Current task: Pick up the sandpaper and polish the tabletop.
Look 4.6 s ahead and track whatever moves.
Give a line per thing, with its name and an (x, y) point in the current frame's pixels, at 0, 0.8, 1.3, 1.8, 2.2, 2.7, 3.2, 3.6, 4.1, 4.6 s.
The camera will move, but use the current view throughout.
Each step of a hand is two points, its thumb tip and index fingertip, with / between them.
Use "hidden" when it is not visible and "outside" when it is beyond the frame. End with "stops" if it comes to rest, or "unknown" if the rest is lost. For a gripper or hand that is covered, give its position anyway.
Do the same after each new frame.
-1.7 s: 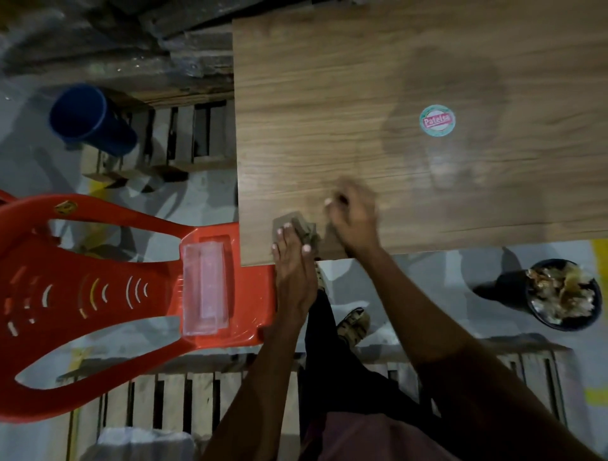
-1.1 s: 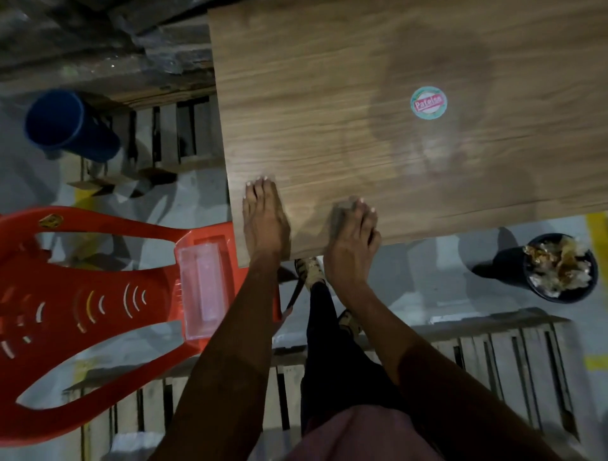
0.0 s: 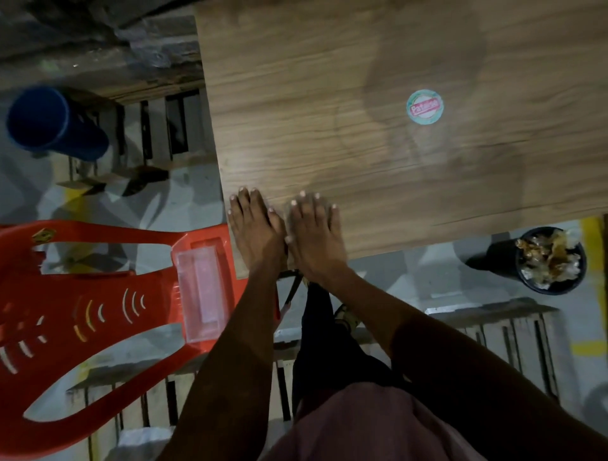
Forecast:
small folded gray sandpaper: (304, 213) (335, 160) (326, 128) (306, 104) (316, 94) (272, 68) (270, 40) (258, 9) outside (319, 3)
left hand: (266, 210)/(251, 191) (262, 186)/(252, 170) (259, 128)/(254, 112) (262, 119)/(244, 99) (255, 119)/(240, 98) (257, 117)/(242, 99) (253, 74)/(238, 59) (253, 73)/(238, 57) (269, 72)/(248, 57) (273, 71)/(265, 61)
right hand: (292, 234)/(300, 200) (322, 174)/(341, 148) (313, 144)/(329, 117) (291, 116)/(308, 89) (305, 108)/(321, 82) (265, 82)/(271, 54) (259, 59)/(260, 33) (253, 30)/outside (273, 14)/outside (308, 13)/outside

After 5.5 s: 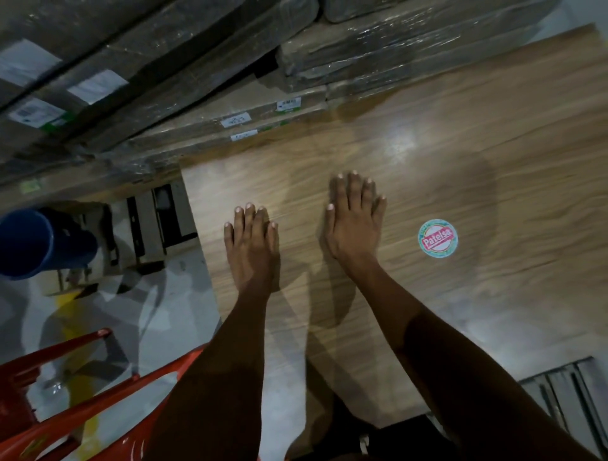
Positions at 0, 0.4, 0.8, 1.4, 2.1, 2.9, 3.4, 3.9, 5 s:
small folded gray sandpaper: (345, 193) (341, 213) (363, 238) (366, 281) (370, 324) (391, 400) (430, 396) (422, 378) (431, 264)
left hand: (269, 224)/(259, 211) (280, 233)/(266, 214) (284, 232)/(268, 214) (308, 307)/(290, 282) (310, 323)/(294, 298) (340, 355)/(322, 330) (345, 357)/(342, 329) (370, 367)/(360, 323) (345, 229)/(336, 213)
right hand: (335, 205)/(346, 177) (331, 227)/(341, 198) (350, 253)/(364, 222) (348, 295)/(365, 263) (361, 341)/(365, 306) (383, 420)/(381, 381) (426, 412)/(422, 374) (414, 397)/(413, 358) (415, 278)/(428, 248)

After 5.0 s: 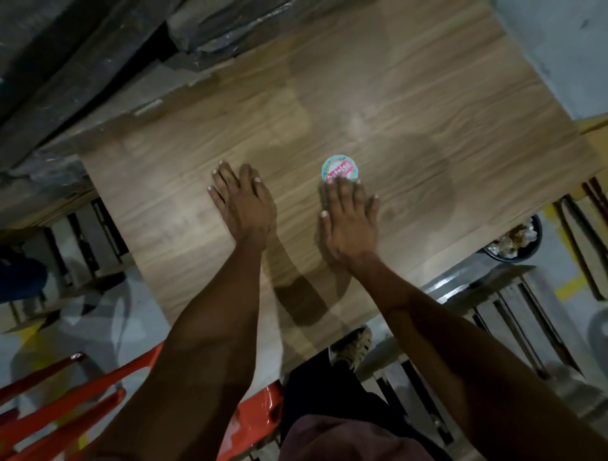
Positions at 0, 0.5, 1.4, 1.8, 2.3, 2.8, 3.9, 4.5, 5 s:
small folded gray sandpaper: (337, 198) (320, 182) (279, 141) (264, 118) (246, 98) (239, 86) (303, 106) (332, 146) (339, 201)
left hand: (253, 183)/(244, 171) (255, 181)/(232, 167) (256, 181)/(232, 166) (255, 178)/(231, 164) (254, 179)/(231, 165) (253, 179)/(231, 168) (254, 179)/(230, 166) (255, 181)/(230, 166) (257, 185)/(243, 175)
right hand: (325, 214)/(333, 184) (309, 197)/(317, 167) (277, 159)/(272, 129) (262, 136)/(255, 107) (246, 115)/(238, 87) (238, 102)/(233, 73) (301, 121)/(301, 93) (325, 162)/(330, 133) (338, 219)/(333, 188)

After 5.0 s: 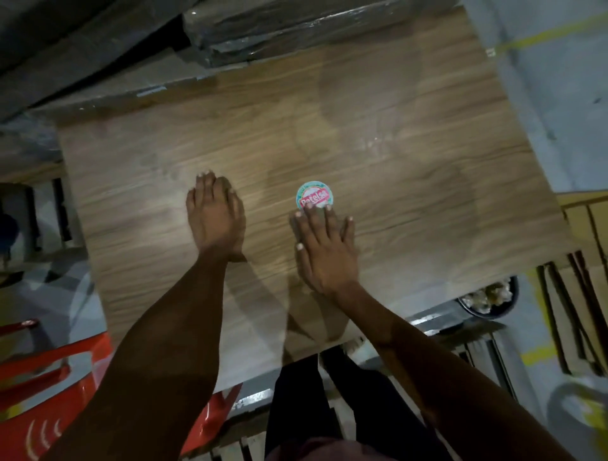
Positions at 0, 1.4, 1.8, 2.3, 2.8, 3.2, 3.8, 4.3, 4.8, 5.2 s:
small folded gray sandpaper: (308, 226) (365, 287) (353, 245) (342, 178) (338, 156) (332, 97) (314, 60) (358, 89) (354, 132) (363, 162)
left hand: (227, 194)/(218, 181) (291, 252)/(265, 233) (291, 251)/(266, 233) (290, 252)/(265, 233) (281, 204)/(261, 193) (299, 148)/(282, 144) (301, 129)/(282, 130) (300, 129)/(283, 131) (312, 133)/(303, 129) (319, 134)/(313, 127)
right hand: (303, 244)/(304, 212) (362, 306)/(360, 273) (346, 264)/(347, 231) (328, 193)/(342, 167) (322, 167)/(337, 140) (321, 105)/(331, 85) (310, 70)/(307, 49) (348, 101)/(357, 76) (350, 146)/(353, 117) (358, 178)/(362, 147)

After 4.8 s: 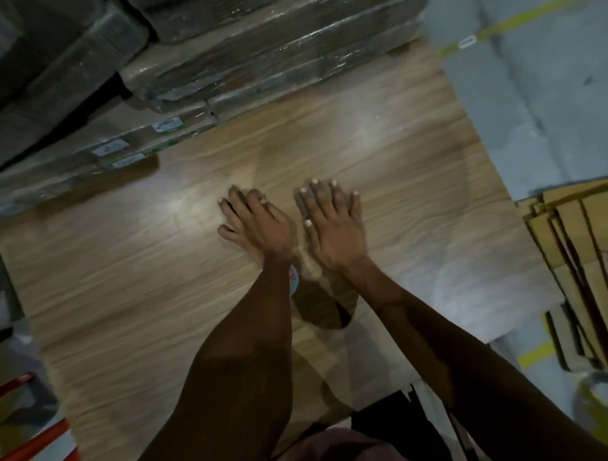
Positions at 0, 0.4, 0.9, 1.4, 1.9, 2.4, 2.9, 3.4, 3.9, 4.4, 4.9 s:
small folded gray sandpaper: (313, 202) (325, 235) (377, 275) (410, 326) (397, 373) (419, 358) (388, 323) (379, 267) (367, 217) (333, 170) (316, 122)
left hand: (268, 207)/(259, 200) (275, 209)/(269, 199) (301, 219)/(301, 215) (311, 292)/(299, 265) (336, 344)/(320, 317) (342, 336)/(327, 313) (342, 271)/(322, 253) (326, 211)/(294, 199) (323, 211)/(296, 200) (322, 211)/(291, 199) (322, 210)/(291, 199)
right hand: (310, 219)/(311, 186) (322, 253)/(323, 219) (364, 288)/(378, 257) (393, 334)/(417, 308) (390, 392)/(392, 357) (408, 376)/(415, 339) (377, 345)/(381, 306) (367, 284)/(374, 248) (358, 240)/(359, 204) (332, 192)/(323, 161) (316, 143)/(309, 113)

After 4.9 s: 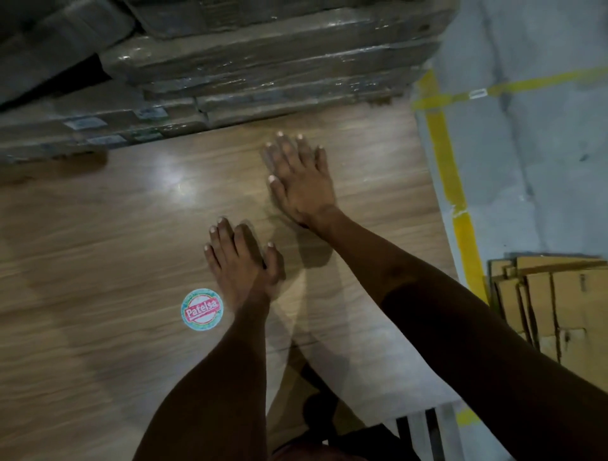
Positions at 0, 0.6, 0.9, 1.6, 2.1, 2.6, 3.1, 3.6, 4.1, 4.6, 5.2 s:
small folded gray sandpaper: (280, 156) (358, 126) (335, 144) (349, 228) (396, 273) (399, 313) (393, 353) (422, 354) (460, 355) (423, 275) (411, 182)
left hand: (266, 247)/(238, 228) (266, 246)/(239, 227) (267, 246)/(239, 228) (267, 248)/(241, 230) (297, 261)/(275, 238) (297, 259)/(274, 236) (317, 256)/(291, 238) (330, 257)/(318, 235) (327, 260)/(326, 240) (335, 260)/(325, 239) (344, 263)/(327, 239)
right hand: (275, 177)/(275, 145) (345, 139)/(359, 114) (326, 160)/(331, 129) (338, 246)/(347, 212) (375, 282)/(399, 258) (372, 320)/(402, 294) (371, 368)/(393, 332) (402, 360)/(430, 336) (437, 348)/(476, 345) (392, 279)/(427, 258) (387, 187)/(415, 170)

